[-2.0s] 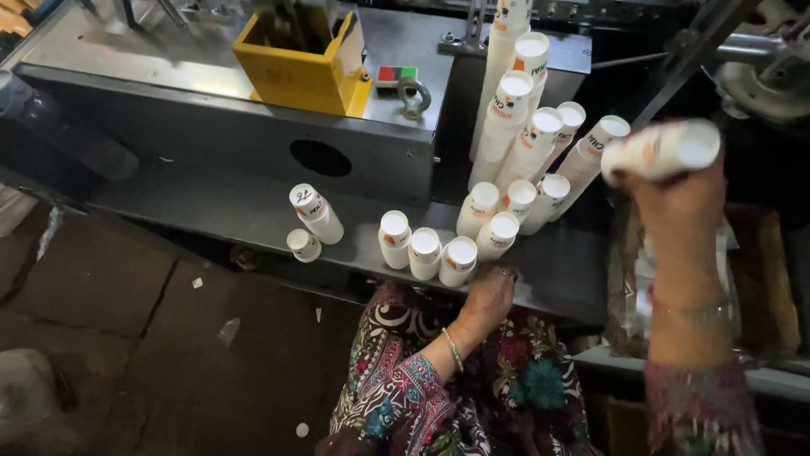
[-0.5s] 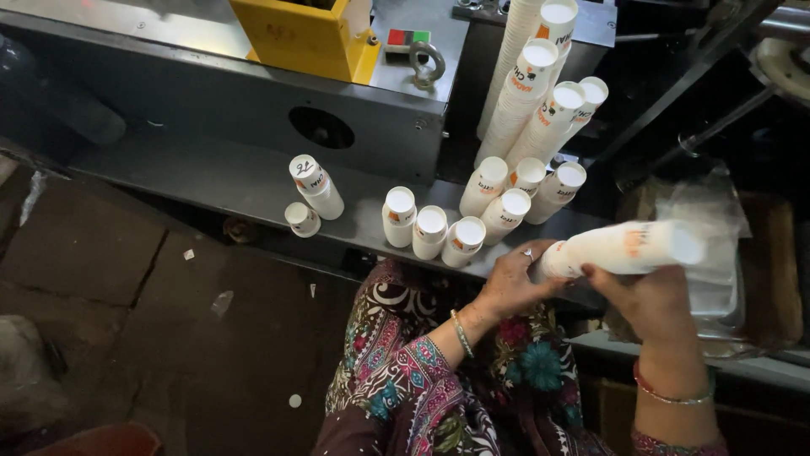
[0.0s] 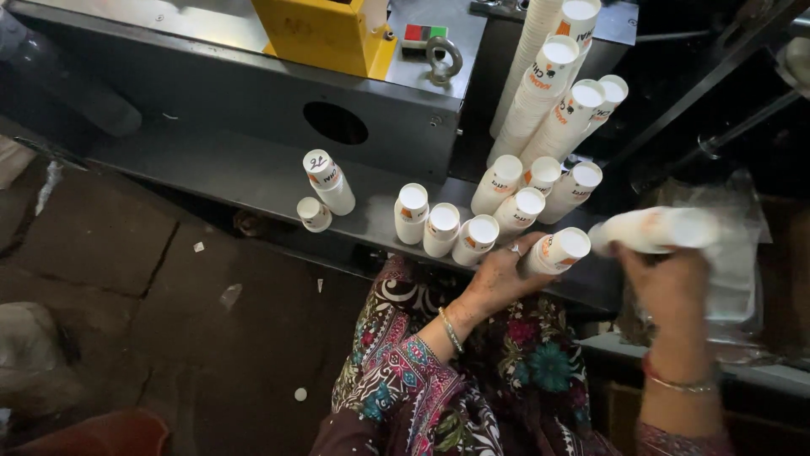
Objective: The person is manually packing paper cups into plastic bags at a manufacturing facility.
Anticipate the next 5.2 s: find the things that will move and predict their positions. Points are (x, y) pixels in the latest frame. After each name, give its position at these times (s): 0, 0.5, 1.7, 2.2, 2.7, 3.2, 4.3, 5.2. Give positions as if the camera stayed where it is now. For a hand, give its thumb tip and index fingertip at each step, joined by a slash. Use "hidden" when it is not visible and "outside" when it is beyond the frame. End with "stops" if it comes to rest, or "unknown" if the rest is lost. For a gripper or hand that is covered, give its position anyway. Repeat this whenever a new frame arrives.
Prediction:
stack of printed paper cups: (656, 229) (615, 249) (548, 238) (553, 241) (629, 240) (510, 269) (507, 259) (505, 261)
short stack of paper cups: (314, 214) (314, 214) (314, 214) (314, 214) (314, 214) (314, 214) (404, 282) hidden
stack of printed paper cups: hidden hidden hidden hidden (537, 237) (554, 235) stops
left hand: (558, 279)/(551, 238) (542, 281)/(541, 241) (494, 276)/(485, 280) (513, 268)/(510, 277) (554, 259)/(541, 271) (406, 280)/(405, 279) (412, 294)/(396, 265) (343, 213)/(320, 190)
right hand: (615, 246)/(641, 228) (587, 264)/(597, 226) (524, 264)/(545, 231) (524, 263)/(542, 235) (603, 264)/(635, 250) (492, 289)/(516, 263) (492, 329)/(497, 297) (513, 276)/(522, 238)

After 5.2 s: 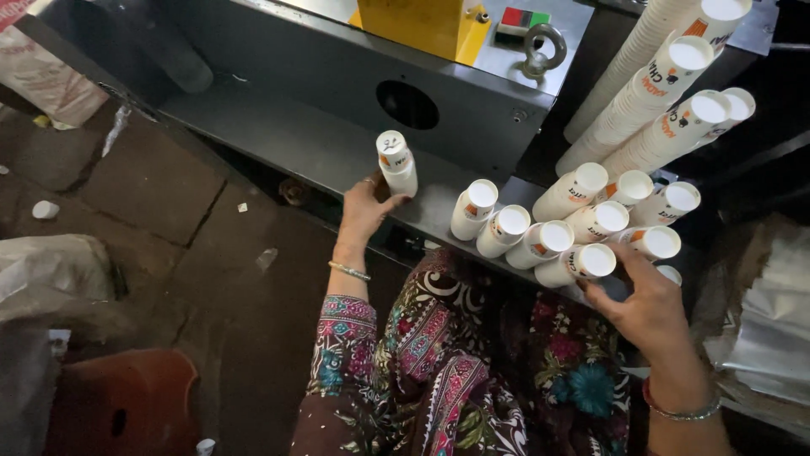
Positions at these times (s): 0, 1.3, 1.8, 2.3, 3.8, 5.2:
stack of printed paper cups: (576, 265) (562, 267) (580, 265) (581, 266) (602, 311) (620, 320)
paper cup stack with handwritten number: (397, 163) (433, 180) stops
left hand: (407, 196)/(386, 170) (521, 281)/(520, 276) (555, 288)/(549, 286) (569, 291)/(563, 294) (568, 332)/(556, 298) (557, 342)/(567, 295)
right hand: (585, 282)/(602, 243) (554, 264)/(559, 248) (595, 278)/(609, 266) (597, 282)/(610, 267) (616, 333)/(626, 296) (626, 338)/(647, 299)

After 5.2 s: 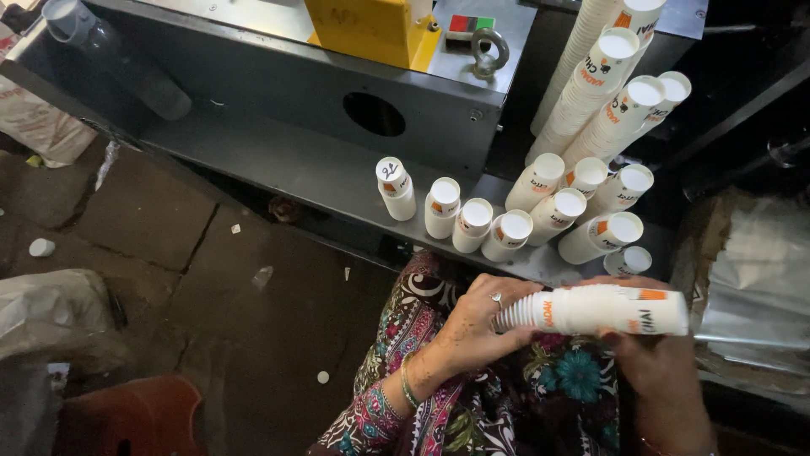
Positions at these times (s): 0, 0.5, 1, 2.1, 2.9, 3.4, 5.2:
stack of printed paper cups: (592, 310) (584, 321) (591, 319) (618, 323) (613, 302) (551, 261) (537, 235)
left hand: (532, 337)/(538, 291) (542, 344)/(542, 298) (544, 346)/(538, 294) (539, 334)/(539, 287) (549, 315)/(546, 274) (514, 300)/(520, 288) unknown
right hand: (596, 328)/(614, 288) (571, 347)/(588, 299) (584, 344)/(598, 302) (587, 338)/(614, 295) (576, 317)/(588, 282) (535, 282)/(545, 258) unknown

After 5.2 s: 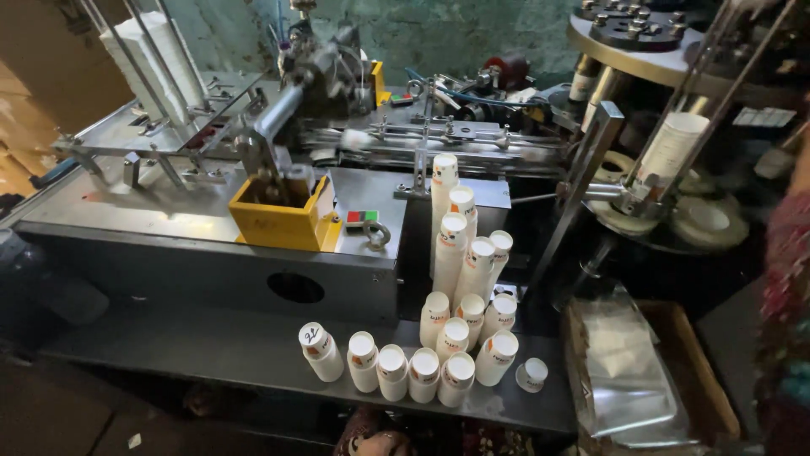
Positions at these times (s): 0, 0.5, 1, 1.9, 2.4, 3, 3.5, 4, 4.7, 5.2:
long stack of paper cups: hidden hidden (476, 425) (450, 361) (427, 360) (457, 348) (521, 364) (462, 368) (480, 335) (480, 335)
stack of printed paper cups: hidden hidden hidden hidden hidden (481, 386) (508, 341) stops

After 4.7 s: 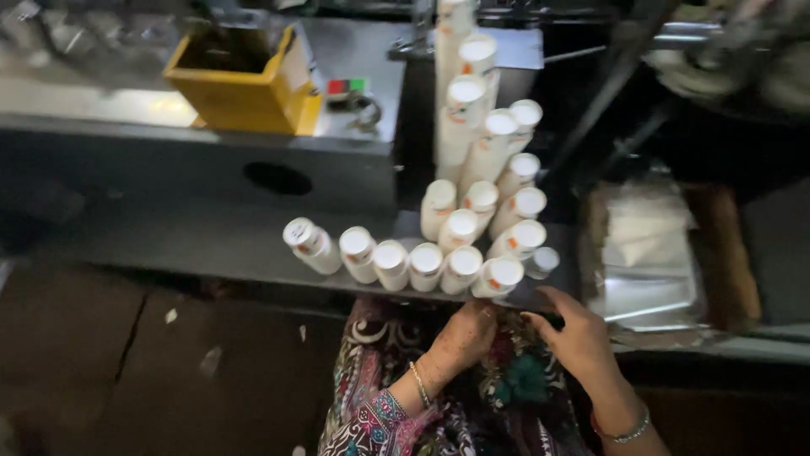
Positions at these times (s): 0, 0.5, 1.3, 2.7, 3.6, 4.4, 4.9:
stack of printed paper cups: (461, 270) (461, 270) (461, 270) (461, 270) (461, 333) (564, 365) hidden
clear plastic bag: hidden (669, 210) (653, 197) (510, 391) (479, 343) (564, 365) hidden
left hand: (491, 320)/(499, 311) (510, 316)/(516, 309) (516, 335)/(524, 325) (495, 337)/(491, 349) (441, 309)/(444, 307) (506, 362)/(509, 350) unknown
right hand: (529, 316)/(545, 286) (705, 204)/(722, 194) (676, 175)/(685, 168) (510, 334)/(514, 332) (482, 286)/(477, 272) (586, 392)/(588, 373) (675, 257)/(666, 253)

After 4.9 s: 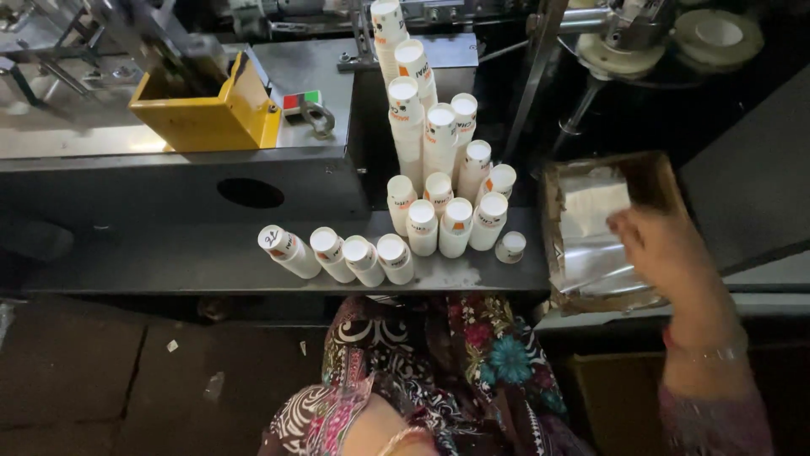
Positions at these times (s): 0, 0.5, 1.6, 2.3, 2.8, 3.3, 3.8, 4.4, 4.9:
small red packet: hidden hidden (632, 173) (567, 231) (555, 236) (562, 227) (538, 239) (545, 246) (545, 239)
right hand: (621, 230)/(614, 228) (649, 210)/(646, 198) (641, 179)/(640, 175) (587, 233)/(581, 225) (575, 236)/(564, 228) (577, 234)/(572, 218) (550, 242)/(540, 224) (555, 236)/(551, 219) (552, 243)/(554, 236)

